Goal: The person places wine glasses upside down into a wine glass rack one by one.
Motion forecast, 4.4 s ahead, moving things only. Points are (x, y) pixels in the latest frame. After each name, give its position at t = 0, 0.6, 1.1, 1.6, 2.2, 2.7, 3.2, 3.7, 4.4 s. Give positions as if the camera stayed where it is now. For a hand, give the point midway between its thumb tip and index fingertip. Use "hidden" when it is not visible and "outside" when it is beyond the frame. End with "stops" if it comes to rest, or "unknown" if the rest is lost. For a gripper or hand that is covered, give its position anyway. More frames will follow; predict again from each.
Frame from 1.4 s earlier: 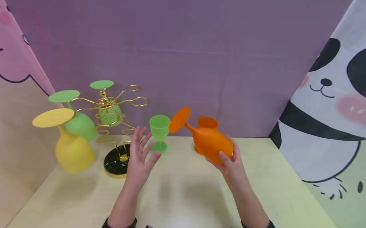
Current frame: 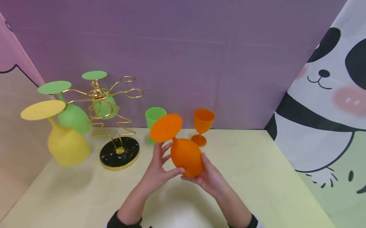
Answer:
orange plastic wine glass: (184, 153) (184, 156) (184, 157) (184, 158) (182, 158) (147, 144) (107, 136) (94, 136) (99, 131)
left hand: (177, 149) (183, 155) (183, 157) (183, 158) (180, 157) (148, 148) (111, 140) (100, 137) (98, 131)
right hand: (196, 151) (194, 155) (195, 156) (195, 157) (195, 156) (214, 143) (225, 125) (214, 114) (202, 113)

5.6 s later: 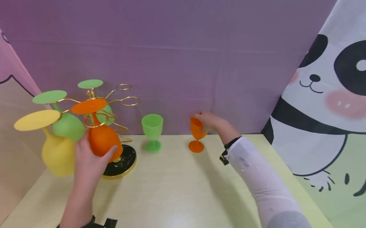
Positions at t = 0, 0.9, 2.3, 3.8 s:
orange plastic wine glass: (103, 137) (109, 144) (108, 147) (108, 149)
left hand: (103, 137) (110, 144) (107, 150) unknown

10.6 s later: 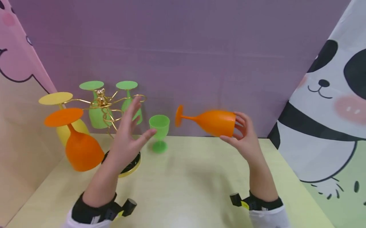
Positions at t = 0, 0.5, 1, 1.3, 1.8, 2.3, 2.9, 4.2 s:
orange plastic wine glass: (213, 122) (205, 133) (194, 138) (190, 140) (178, 149) (177, 149) (178, 150) (140, 143)
left hand: (149, 113) (152, 132) (166, 139) (171, 142) (174, 146) (178, 148) (179, 150) (142, 145)
right hand: (228, 123) (220, 134) (207, 139) (202, 142) (191, 149) (191, 150) (191, 150) (192, 141)

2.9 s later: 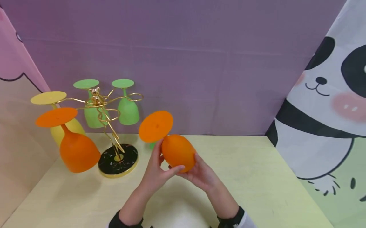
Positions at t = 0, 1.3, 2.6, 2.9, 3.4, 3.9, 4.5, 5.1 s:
orange plastic wine glass: (176, 149) (137, 143) (106, 139) (107, 138) (110, 137) (112, 139) (118, 142) (119, 144)
left hand: (177, 149) (139, 145) (105, 137) (106, 136) (109, 133) (114, 135) (119, 143) (120, 146)
right hand: (189, 149) (190, 140) (155, 120) (152, 125) stops

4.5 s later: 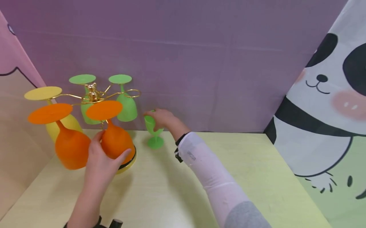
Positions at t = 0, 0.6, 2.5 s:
left hand: (116, 140) (118, 143) (78, 101)

